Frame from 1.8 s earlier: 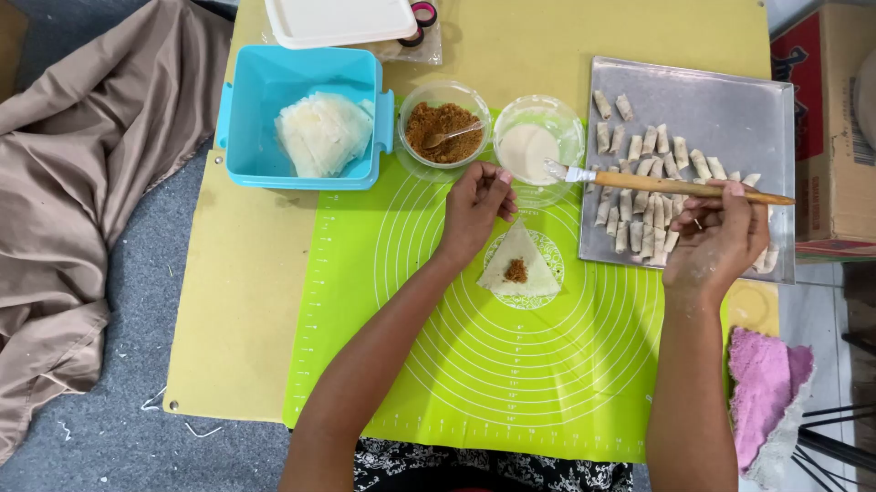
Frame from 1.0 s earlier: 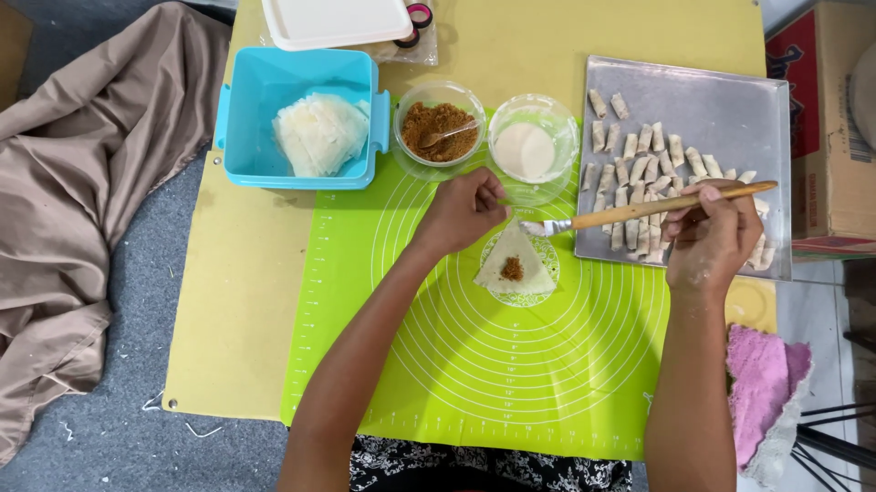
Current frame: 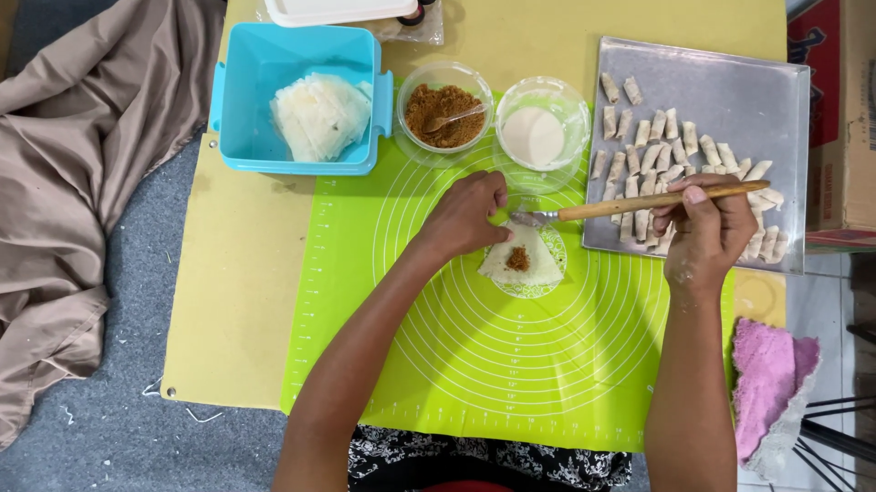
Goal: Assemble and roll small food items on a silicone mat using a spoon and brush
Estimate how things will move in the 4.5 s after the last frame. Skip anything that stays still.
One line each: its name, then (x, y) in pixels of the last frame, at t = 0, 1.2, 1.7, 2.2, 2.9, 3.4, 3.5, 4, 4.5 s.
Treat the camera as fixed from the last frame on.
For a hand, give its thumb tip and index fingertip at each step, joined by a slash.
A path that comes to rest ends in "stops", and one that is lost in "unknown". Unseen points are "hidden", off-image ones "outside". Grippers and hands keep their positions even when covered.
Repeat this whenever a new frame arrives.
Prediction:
wooden-handled brush: (639, 202) (659, 202) (676, 180) (602, 137) (577, 126) stops
pastry wrapper with brown filling: (520, 256) (520, 256) (521, 247) (520, 246) (520, 247) (520, 247) (520, 247) (513, 231) (516, 233)
left hand: (508, 241)/(498, 210) (508, 241)/(498, 210) (514, 215)/(499, 201) (513, 158)/(516, 168) (517, 161)/(519, 172) (502, 198)/(507, 194) (498, 215)/(502, 211) (483, 231)/(483, 230) (483, 239)/(493, 233)
right hand: (689, 190)/(680, 186) (712, 190)/(706, 191) (752, 180)/(732, 178) (659, 166)/(647, 158) (635, 160)/(614, 154) (596, 193)/(584, 191) (556, 228)/(559, 215) (489, 268)/(496, 254) (490, 259)/(500, 256)

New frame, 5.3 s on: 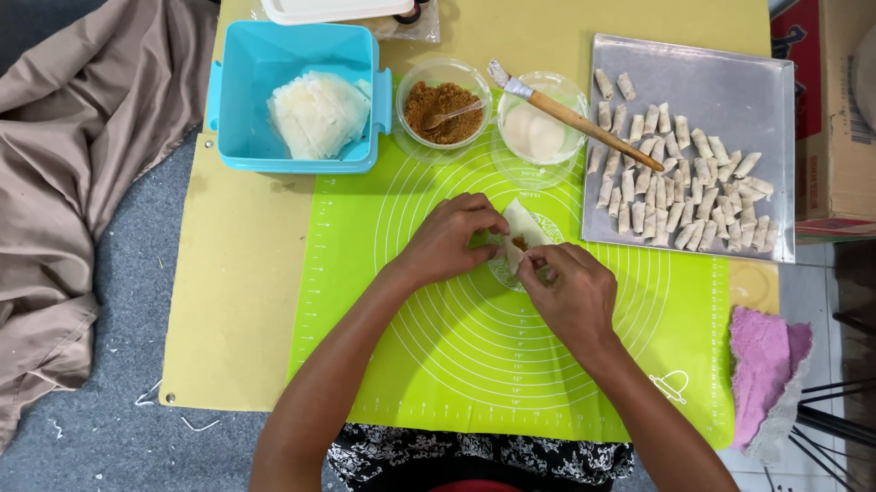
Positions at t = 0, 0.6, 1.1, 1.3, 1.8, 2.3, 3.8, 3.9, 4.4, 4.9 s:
left hand: (498, 248)/(505, 235) (515, 267)/(521, 262) (514, 271)/(522, 263) (511, 275)/(523, 263) (510, 277)/(523, 264) (506, 282)/(520, 269) (515, 268)/(517, 266) (514, 263)/(518, 264) (525, 274)/(511, 266) (514, 259)/(508, 259)
right hand: (525, 259)/(530, 258) (531, 257)/(540, 264) (558, 259)/(579, 257) (547, 262)/(572, 258) (541, 262)/(539, 253) (539, 265)/(532, 258) (554, 266)/(540, 253) (546, 274)/(535, 264) (537, 262)/(536, 257) (538, 262)/(535, 261)

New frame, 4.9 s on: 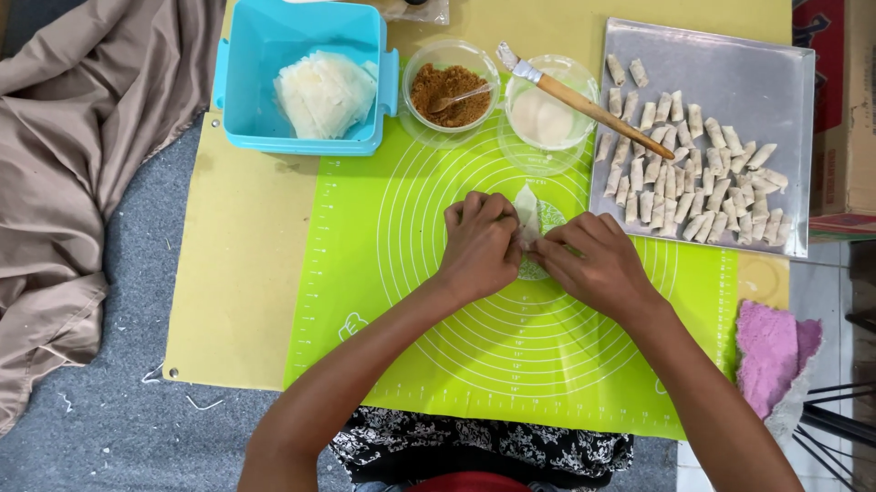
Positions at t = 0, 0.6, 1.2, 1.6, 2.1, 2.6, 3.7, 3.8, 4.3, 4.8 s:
left hand: (516, 245)/(510, 246) (518, 241)/(520, 244) (516, 235)/(510, 237) (521, 233)/(520, 235) (521, 231)/(519, 235) (521, 227)/(517, 233) (522, 218)/(519, 221) (521, 219)/(518, 222) (520, 225)/(517, 222) (517, 233)/(517, 202)
right hand: (540, 248)/(536, 247) (538, 241)/(539, 239) (543, 234)/(544, 227) (541, 236)/(541, 238) (533, 236)/(537, 234) (543, 235)/(543, 233) (541, 221)/(537, 216) (541, 221)/(537, 217) (540, 222)/(537, 222) (541, 226)/(535, 224)

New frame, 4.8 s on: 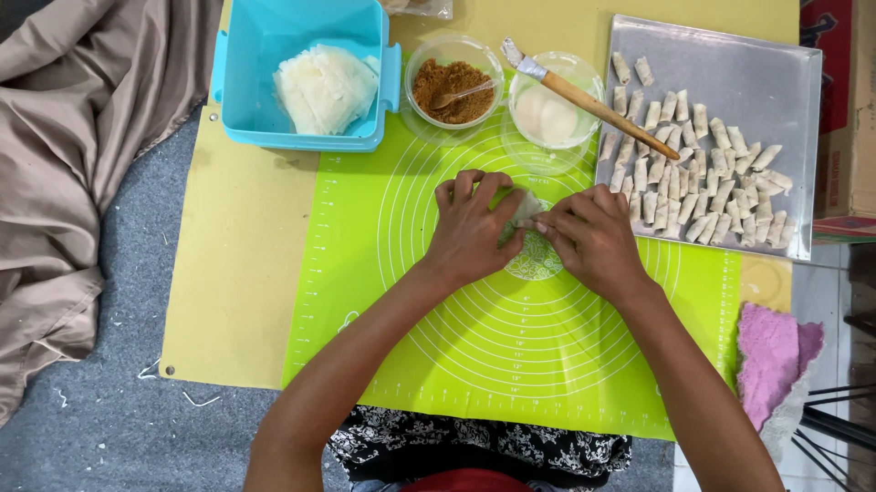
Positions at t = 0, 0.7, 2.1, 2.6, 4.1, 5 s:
pastry wrapper with brown filling: (528, 210) (533, 209) (535, 206) (534, 201) (689, 197) (732, 224)
left hand: (518, 232)/(519, 200) (523, 221)/(515, 227) (521, 209)/(518, 214) (522, 204)/(521, 206) (657, 234)/(684, 206) (705, 246)/(731, 216)
right hand: (543, 224)/(537, 223) (546, 230)/(537, 219) (547, 209)/(544, 209) (548, 202)/(544, 203) (687, 218)/(700, 207) (752, 218)/(758, 215)

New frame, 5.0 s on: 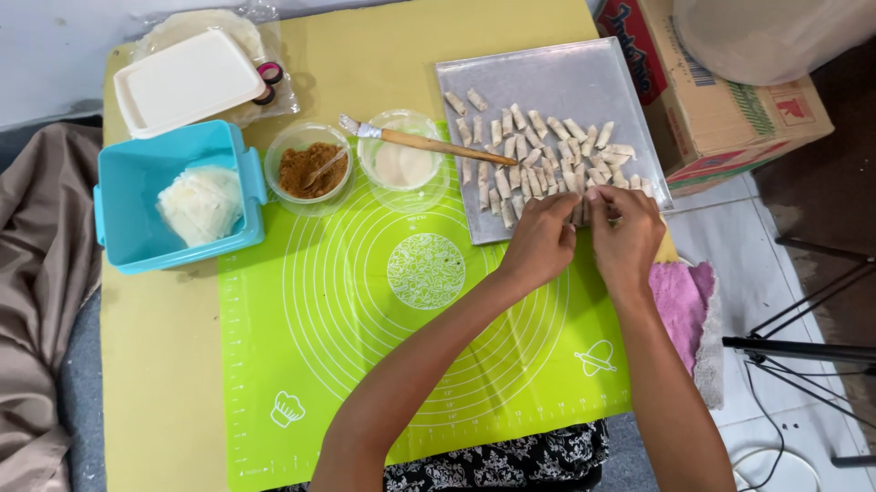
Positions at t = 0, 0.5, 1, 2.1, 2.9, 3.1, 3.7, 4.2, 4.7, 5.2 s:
thin triangular pastry wrapper: hidden hidden hidden (162, 202) (158, 198) (166, 200) (113, 192) (93, 205) (124, 201) (251, 230)
thin triangular pastry wrapper: hidden hidden hidden hidden (146, 201) (154, 204) (100, 204) (145, 185) (135, 217) (135, 217)
left hand: (572, 228)/(582, 196) (506, 245)/(511, 227) (342, 260)/(338, 243) (160, 236)/(160, 223) (158, 221)/(154, 212) (168, 224)/(154, 213) (92, 212)/(96, 206) (53, 220)/(55, 224) (79, 228)/(88, 217) (198, 236)/(212, 222)
right hand: (592, 193)/(594, 189) (553, 203)/(553, 200) (354, 244)/(354, 240) (196, 213)/(201, 213) (165, 200)/(166, 201) (172, 202)/(177, 204) (128, 193)/(138, 198) (171, 178)/(167, 173) (159, 177)/(147, 161) (263, 214)/(265, 203)

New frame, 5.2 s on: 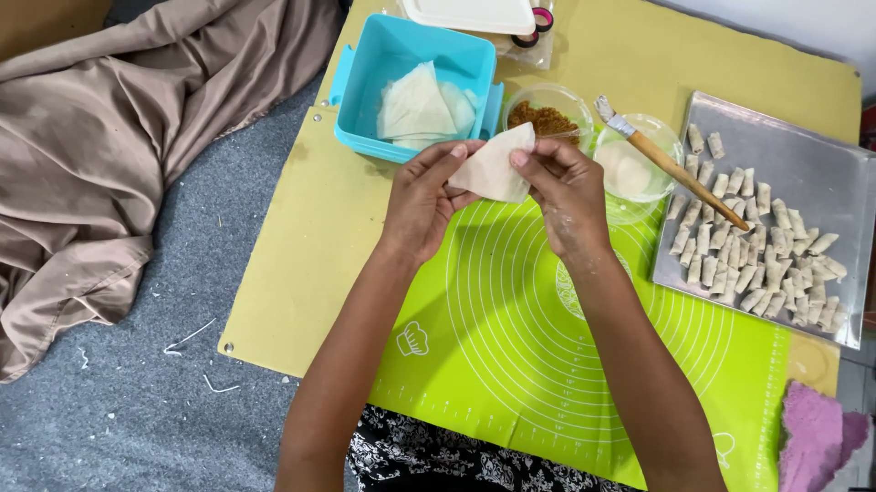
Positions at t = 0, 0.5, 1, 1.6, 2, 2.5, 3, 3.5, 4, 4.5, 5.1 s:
thin triangular pastry wrapper: (495, 167) (487, 180) (488, 179) (473, 142) (472, 148) (470, 152) (469, 153) (470, 155) (471, 160) (472, 163) (456, 142)
thin triangular pastry wrapper: hidden hidden hidden hidden hidden hidden hidden hidden hidden (490, 160) (529, 142)
left hand: (463, 150)/(473, 142) (467, 162)/(464, 160) (471, 161)/(468, 153) (461, 160)/(461, 151) (463, 164)/(463, 156) (467, 169)/(466, 162) (471, 169)/(467, 163) (470, 170)/(468, 163) (473, 177)/(472, 170) (464, 174)/(463, 170) (431, 161)/(427, 161)
right hand: (519, 159)/(521, 148) (503, 163)/(501, 150) (497, 154)/(506, 135) (470, 168)/(476, 154) (468, 177)/(479, 159) (473, 178)/(479, 165) (471, 179)/(476, 168) (470, 181)/(478, 169) (473, 180)/(481, 173) (503, 166)/(502, 164) (566, 146)/(557, 145)

